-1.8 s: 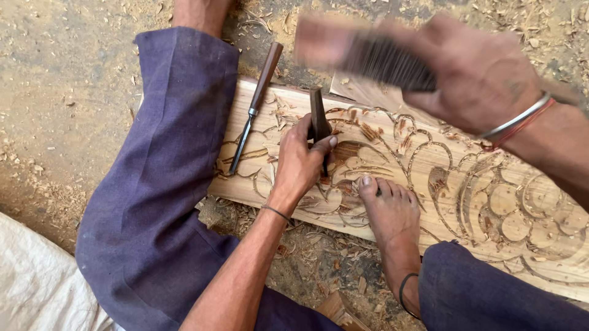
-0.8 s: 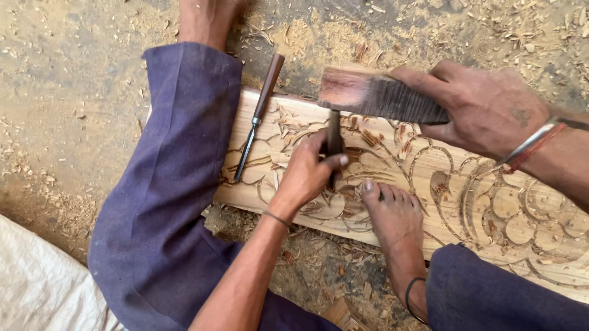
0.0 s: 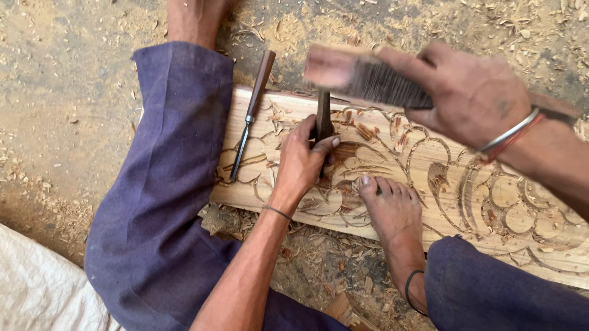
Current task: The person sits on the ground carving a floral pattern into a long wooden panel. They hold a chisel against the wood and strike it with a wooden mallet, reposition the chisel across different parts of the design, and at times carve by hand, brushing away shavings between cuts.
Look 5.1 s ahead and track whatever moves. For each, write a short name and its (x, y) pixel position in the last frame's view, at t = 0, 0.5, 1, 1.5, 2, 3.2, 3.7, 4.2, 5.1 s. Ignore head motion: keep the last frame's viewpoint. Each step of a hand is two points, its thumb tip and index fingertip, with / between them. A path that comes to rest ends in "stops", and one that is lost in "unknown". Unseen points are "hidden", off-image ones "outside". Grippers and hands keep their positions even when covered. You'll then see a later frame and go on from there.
wooden block mallet: (416, 88) (417, 93) (426, 88) (423, 85) (426, 98) (416, 138) (418, 136) (442, 81) (449, 38)
short chisel with tapered dark handle: (324, 131) (325, 137) (310, 127) (325, 135) (325, 139) (271, 120) stops
long chisel with round brown handle: (251, 116) (251, 116) (251, 116) (251, 116) (251, 116) (254, 85) (318, 122) (328, 122) (329, 124)
left hand: (337, 139)/(329, 133) (336, 145)/(330, 138) (327, 132)/(325, 131) (338, 143)/(331, 139) (333, 138)/(333, 140) (257, 110)/(253, 86) (329, 132)/(329, 127) (329, 135)/(335, 130) (326, 142)/(334, 132)
right hand: (407, 110)/(391, 54) (412, 112)/(395, 56) (414, 112)/(404, 47) (408, 114)/(392, 54) (418, 124)/(401, 63) (407, 158)/(413, 107) (408, 157)/(411, 107) (415, 114)/(427, 43) (427, 78)/(411, 7)

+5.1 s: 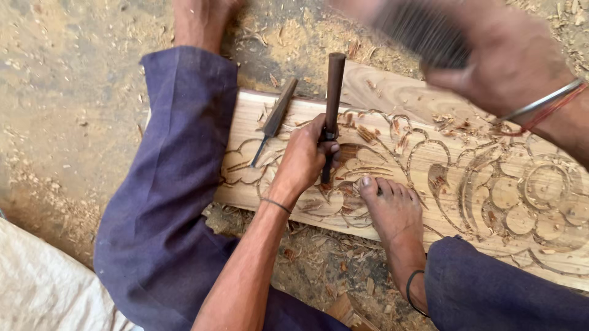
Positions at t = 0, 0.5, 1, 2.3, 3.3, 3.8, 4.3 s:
wooden block mallet: (447, 42) (454, 37) (456, 33) (478, 69) (501, 100) (503, 110) (475, 102)
long chisel with round brown handle: (330, 127) (329, 131) (329, 131) (347, 128) (365, 140) (347, 134) (320, 122)
left hand: (328, 144)/(336, 134) (327, 148)/(335, 139) (330, 148)/(334, 141) (344, 141)/(352, 137) (356, 153)/(369, 150) (340, 147)/(351, 143) (328, 135)/(328, 128)
right hand: (427, 81)/(410, 12) (420, 80)/(411, 7) (418, 79)/(405, 5) (447, 93)/(464, 7) (471, 109)/(487, 40) (475, 130)/(481, 79) (447, 123)/(455, 49)

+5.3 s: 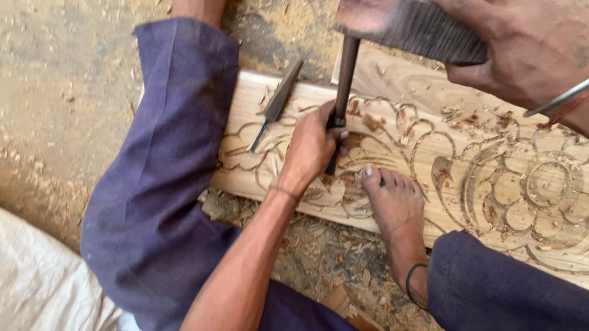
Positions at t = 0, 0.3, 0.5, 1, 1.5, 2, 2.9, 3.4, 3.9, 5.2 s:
wooden block mallet: (462, 42) (469, 39) (467, 46) (470, 57) (471, 35) (487, 40) (534, 88) (542, 112) (548, 121) (405, 34)
long chisel with round brown handle: (340, 112) (332, 118) (331, 121) (317, 109) (336, 111) (345, 122) (374, 135) (383, 142) (385, 148) (314, 125)
left hand: (340, 128)/(346, 113) (334, 135)/(340, 126) (334, 138)/(338, 130) (328, 124)/(329, 120) (338, 126)/(341, 121) (343, 137)/(351, 129) (361, 144)/(381, 136) (372, 153)/(374, 150) (371, 160)/(374, 154) (321, 140)/(324, 132)
right hand: (446, 70)/outside (443, 74)/outside (434, 78)/outside (434, 81)/outside (439, 81)/outside (448, 66)/outside (490, 106)/(507, 40) (495, 126)/(522, 66) (498, 132)/(536, 78) (382, 66)/outside

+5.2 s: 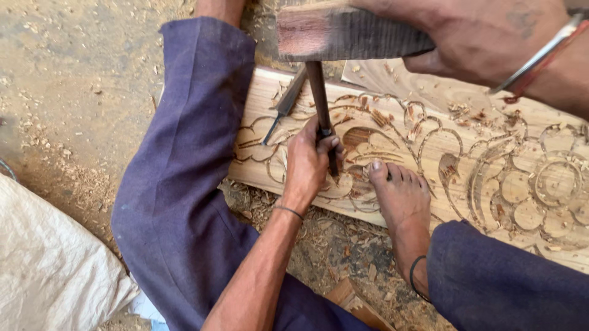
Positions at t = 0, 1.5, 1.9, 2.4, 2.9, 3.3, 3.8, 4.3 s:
wooden block mallet: (414, 33) (415, 73) (408, 69) (391, 59) (367, 52) (414, 101) (450, 143) (447, 141)
short chisel with tapered dark handle: (285, 104) (285, 104) (285, 104) (285, 104) (285, 104) (285, 104) (285, 104) (296, 91)
long chisel with round brown handle: (324, 123) (284, 147) (302, 141) (303, 135) (291, 150) (295, 150) (267, 97) (257, 92)
left hand: (330, 138)/(334, 130) (304, 150)/(302, 148) (314, 150)/(317, 148) (318, 145)/(317, 144) (306, 157)/(306, 155) (308, 154)/(310, 155) (261, 113)/(255, 92) (298, 106)/(285, 80)
right hand: (391, 65)/(359, 0) (398, 107)/(362, 28) (387, 107)/(359, 21) (365, 95)/(328, 19) (327, 71)/(269, 43) (404, 127)/(385, 64) (436, 157)/(459, 109) (432, 155)/(453, 107)

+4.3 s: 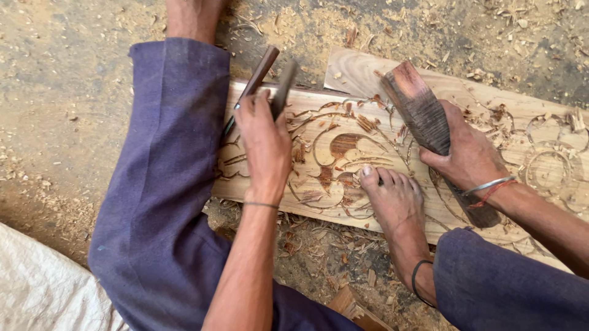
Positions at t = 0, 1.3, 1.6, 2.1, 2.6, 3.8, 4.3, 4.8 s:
wooden block mallet: (435, 138) (440, 137) (441, 137) (408, 87) (404, 87) (416, 89) (427, 81) (450, 95)
short chisel with tapered dark handle: (279, 103) (322, 142) (319, 143) (319, 144) (319, 146) (331, 154) (326, 143) (358, 162)
left hand: (284, 114)/(268, 89) (351, 149)/(323, 128) (333, 145)/(324, 135) (330, 147)/(318, 132) (331, 148)/(316, 136) (340, 162)/(340, 158) (335, 150)/(334, 140) (356, 170)/(364, 165)
right hand: (422, 152)/(439, 103) (425, 151)/(442, 100) (423, 152)/(437, 100) (390, 113)/(360, 51) (394, 114)/(353, 51) (407, 118)/(380, 56) (408, 105)/(393, 35) (428, 116)/(416, 53)

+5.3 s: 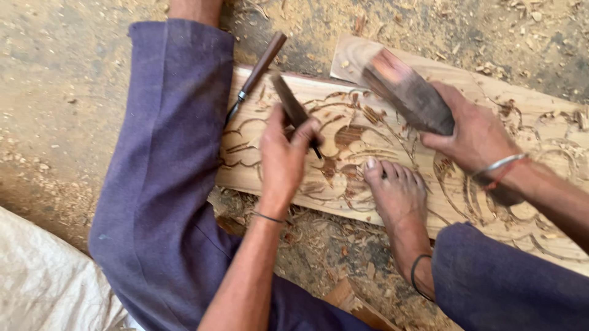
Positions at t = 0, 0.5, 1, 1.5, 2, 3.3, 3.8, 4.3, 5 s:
wooden block mallet: (438, 120) (433, 126) (422, 155) (429, 215) (461, 180) (450, 183) (447, 184) (438, 186) (445, 154)
short chisel with tapered dark handle: (297, 117) (304, 142) (298, 155) (292, 153) (285, 151) (295, 149) (299, 146) (290, 139) (277, 130)
left hand: (310, 120)/(297, 109) (321, 146)/(308, 133) (316, 158)/(318, 152) (320, 176)/(320, 165) (311, 155)/(310, 151) (318, 149)/(312, 140) (324, 153)/(306, 143) (332, 160)/(322, 146) (299, 130)/(293, 122)
right hand: (425, 143)/(434, 87) (417, 144)/(428, 89) (401, 176)/(406, 108) (403, 238)/(375, 170) (419, 202)/(424, 117) (413, 207)/(415, 119) (410, 209)/(409, 119) (410, 209)/(406, 129) (426, 163)/(448, 119)

